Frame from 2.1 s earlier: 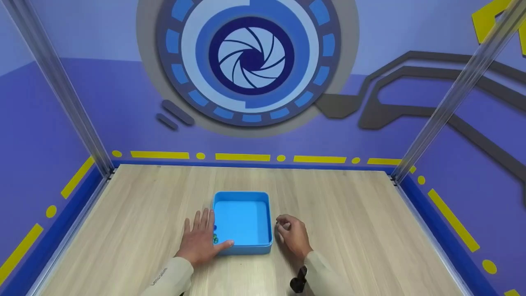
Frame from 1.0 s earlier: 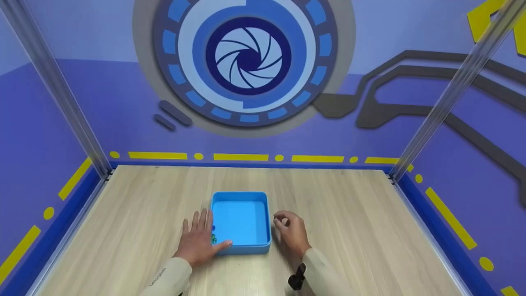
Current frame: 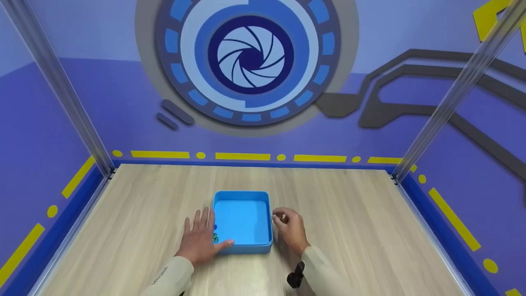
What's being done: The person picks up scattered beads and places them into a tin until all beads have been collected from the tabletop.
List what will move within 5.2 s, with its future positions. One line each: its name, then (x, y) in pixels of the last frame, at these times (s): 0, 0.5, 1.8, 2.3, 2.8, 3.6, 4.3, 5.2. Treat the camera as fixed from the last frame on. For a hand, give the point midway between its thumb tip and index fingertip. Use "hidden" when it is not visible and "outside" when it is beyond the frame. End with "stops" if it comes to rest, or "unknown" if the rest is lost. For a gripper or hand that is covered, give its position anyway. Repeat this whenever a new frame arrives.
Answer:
green glass bead: (273, 215) (270, 213) (272, 210) (271, 210) (264, 213) (261, 212) (257, 213) (249, 214)
right hand: (276, 217) (273, 215) (269, 214) (270, 213) (268, 213) (261, 212) (258, 212) (254, 215)

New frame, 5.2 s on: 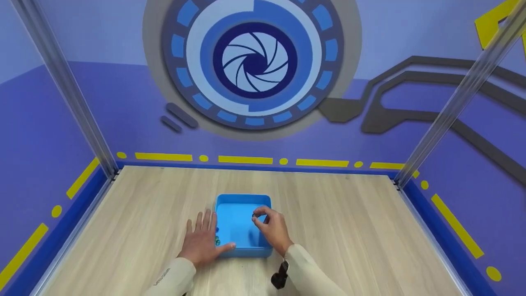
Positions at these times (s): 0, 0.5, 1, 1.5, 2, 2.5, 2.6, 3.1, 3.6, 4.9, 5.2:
green glass bead: (254, 216) (246, 218) (244, 219) (242, 218) (226, 236) stops
right hand: (256, 218) (253, 220) (249, 221) (248, 221) (248, 221) (251, 220) (252, 220) (255, 219) (257, 219) (264, 219) (266, 218)

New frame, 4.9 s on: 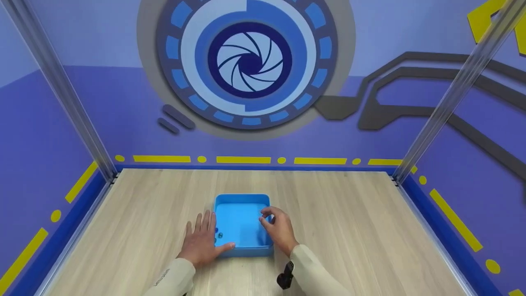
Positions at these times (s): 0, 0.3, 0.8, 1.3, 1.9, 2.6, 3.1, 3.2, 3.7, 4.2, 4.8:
right hand: (263, 218) (265, 217) (268, 217) (271, 218) (275, 219) (278, 221) (281, 224) (281, 224) stops

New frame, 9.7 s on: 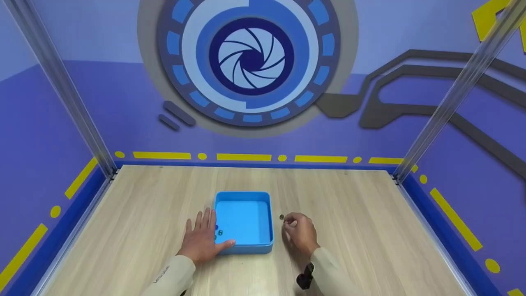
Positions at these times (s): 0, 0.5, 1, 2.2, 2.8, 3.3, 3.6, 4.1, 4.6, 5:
dark red glass bead: (284, 222) (285, 220) (284, 219) (278, 215) (275, 214) (271, 213) (270, 213) (267, 212) (265, 211) (262, 212)
right hand: (288, 226) (287, 224) (286, 222) (282, 218) (278, 216) (275, 215) (273, 215) (269, 214) (267, 213) (265, 214)

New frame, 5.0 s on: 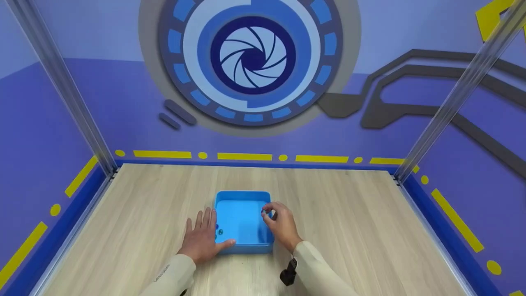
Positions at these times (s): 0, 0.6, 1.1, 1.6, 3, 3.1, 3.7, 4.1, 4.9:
dark red glass bead: (263, 211) (259, 212) (256, 212) (254, 212) (232, 227) stops
right hand: (265, 214) (262, 215) (258, 215) (256, 216) (254, 215) (254, 215) (257, 215) (262, 214) (270, 213)

